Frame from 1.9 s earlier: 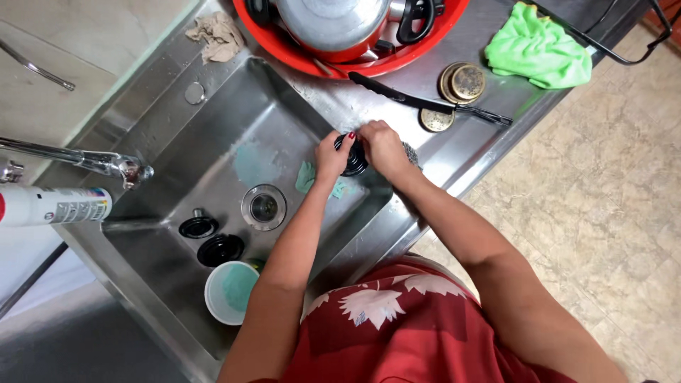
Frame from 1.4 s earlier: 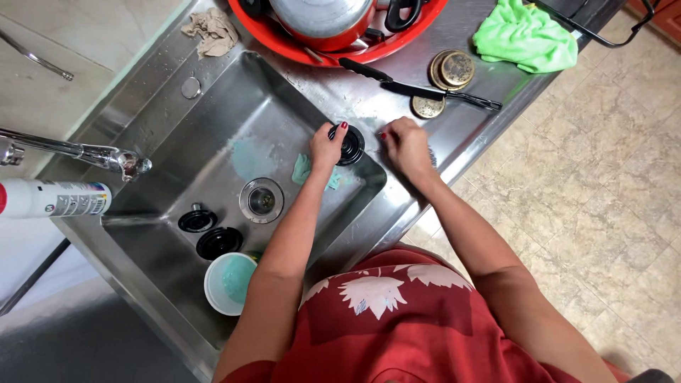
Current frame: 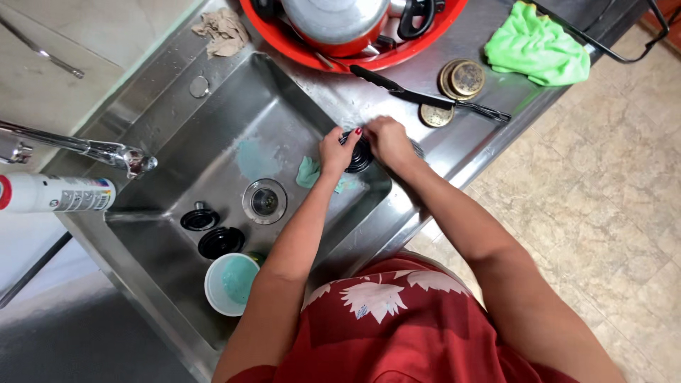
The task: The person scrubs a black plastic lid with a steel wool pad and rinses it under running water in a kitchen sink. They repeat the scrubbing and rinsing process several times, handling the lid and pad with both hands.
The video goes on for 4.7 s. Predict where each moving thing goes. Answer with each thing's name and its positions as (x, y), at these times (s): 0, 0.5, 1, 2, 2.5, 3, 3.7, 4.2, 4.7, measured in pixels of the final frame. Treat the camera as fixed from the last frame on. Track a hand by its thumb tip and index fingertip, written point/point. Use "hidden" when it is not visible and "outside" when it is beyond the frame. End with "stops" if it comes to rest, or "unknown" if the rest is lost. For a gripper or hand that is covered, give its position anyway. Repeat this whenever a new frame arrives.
round black plastic lid: (355, 152) (357, 153) (355, 153) (355, 153) (357, 156) (357, 155) (356, 156) (356, 173) (360, 173)
left hand: (359, 128)/(347, 137) (359, 129)/(347, 138) (358, 128)/(346, 136) (358, 131)/(347, 138) (358, 132)/(347, 139) (359, 132)/(349, 137) (358, 132)/(347, 138) (339, 154)/(344, 151) (333, 154)/(344, 162)
right hand: (369, 138)/(368, 137) (376, 155)/(373, 157) (367, 137)/(366, 137) (369, 140)/(369, 141) (376, 155)/(375, 154) (369, 139)/(369, 139) (370, 137)/(366, 137) (388, 115)/(389, 114) (388, 117)/(390, 116)

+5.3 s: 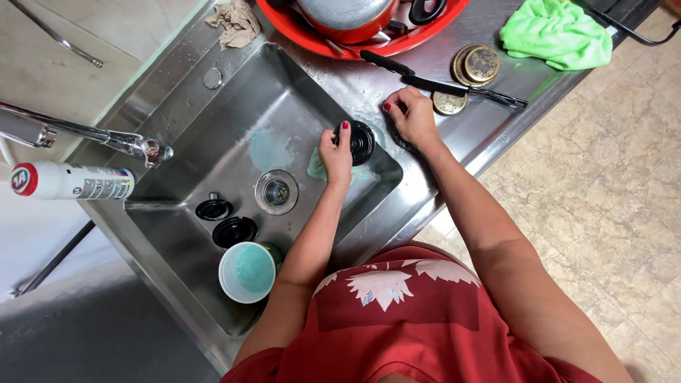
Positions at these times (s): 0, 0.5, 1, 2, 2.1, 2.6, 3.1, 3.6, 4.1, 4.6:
left hand: (346, 126)/(344, 138) (349, 120)/(342, 131) (357, 113)/(345, 123) stops
right hand: (386, 103)/(388, 104) (373, 128)/(374, 126) (366, 122)/(367, 119) (367, 121)/(367, 122) (373, 131)/(373, 132) (365, 118)/(365, 118) (373, 131)/(372, 131) (365, 117)/(365, 117) (377, 137)/(374, 134) (368, 120)/(367, 120)

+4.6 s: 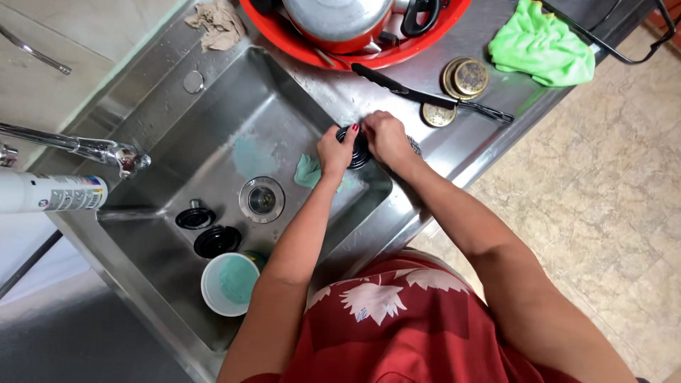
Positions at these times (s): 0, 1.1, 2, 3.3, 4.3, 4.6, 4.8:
round black plastic lid: (353, 147) (355, 148) (345, 165) (351, 147) stops
left hand: (354, 124)/(345, 134) (355, 126)/(344, 136) (316, 150)/(328, 154) (351, 134)/(337, 141) (347, 127)/(342, 131) (348, 125)/(343, 131) (347, 121)/(344, 127)
right hand: (365, 131)/(365, 131) (374, 149)/(373, 148) (399, 155)/(401, 155) (373, 144)/(375, 144) (371, 141)/(368, 143) (372, 143)/(370, 147) (362, 128)/(362, 131)

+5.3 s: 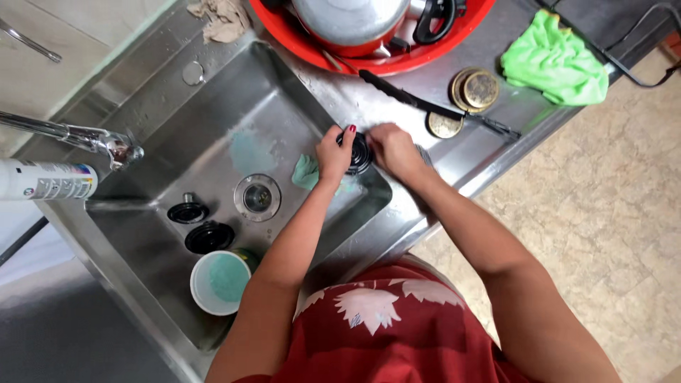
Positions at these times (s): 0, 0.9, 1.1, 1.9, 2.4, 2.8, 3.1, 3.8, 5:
round black plastic lid: (353, 152) (354, 151) (353, 149) (350, 151) (342, 167) (339, 172) (335, 157) (350, 145) (354, 150)
left hand: (353, 127)/(346, 134) (352, 124)/(346, 130) (352, 126)/(347, 131) (349, 124)/(343, 132) (318, 150)/(326, 156) (307, 159)/(320, 161) (315, 141)/(321, 149) (352, 135)/(337, 137) (351, 125)/(347, 131)
right hand: (371, 143)/(370, 145) (372, 145)/(371, 148) (364, 133)/(364, 133) (373, 160)/(366, 157) (398, 152)/(399, 152) (398, 155)/(399, 156) (397, 155)/(398, 156) (372, 142)/(374, 141) (372, 142)/(370, 143)

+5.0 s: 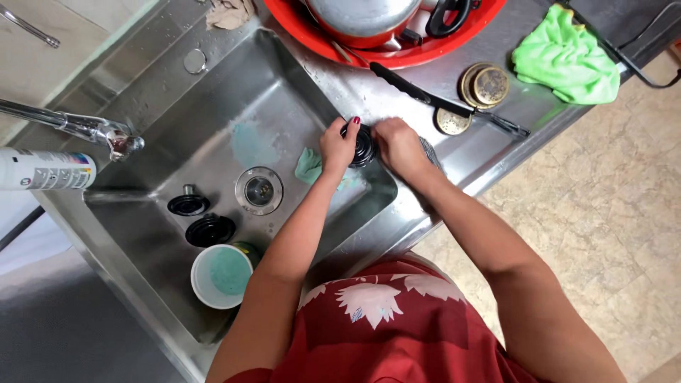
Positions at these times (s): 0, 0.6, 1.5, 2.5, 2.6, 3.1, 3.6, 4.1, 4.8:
right hand: (377, 136)/(374, 138) (369, 125)/(369, 127) (380, 151)/(378, 148) (373, 133)/(372, 134) (369, 131)/(370, 131) (375, 134)/(373, 134) (372, 131)/(371, 129) (373, 134)/(372, 136) (373, 137)/(374, 134)

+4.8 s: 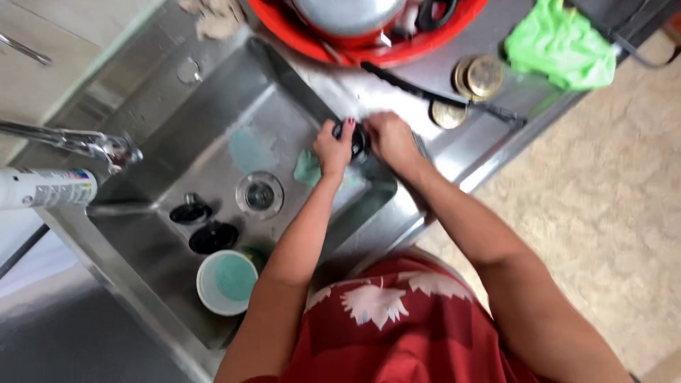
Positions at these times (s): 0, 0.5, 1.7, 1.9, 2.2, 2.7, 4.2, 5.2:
round black plastic lid: (350, 140) (351, 141) (349, 142) (350, 140) (350, 141) (348, 140) (288, 191) (295, 166)
left hand: (349, 118)/(340, 126) (350, 120)/(341, 125) (348, 120)/(340, 127) (349, 117)/(341, 123) (348, 118)/(340, 122) (348, 120)/(340, 125) (252, 182)/(274, 178) (271, 173)/(279, 165)
right hand: (369, 134)/(370, 131) (366, 127)/(365, 128) (366, 129)/(366, 129) (372, 138)/(370, 138) (369, 130)/(368, 131) (363, 127)/(362, 126) (297, 183)/(299, 180) (308, 152)/(305, 150)

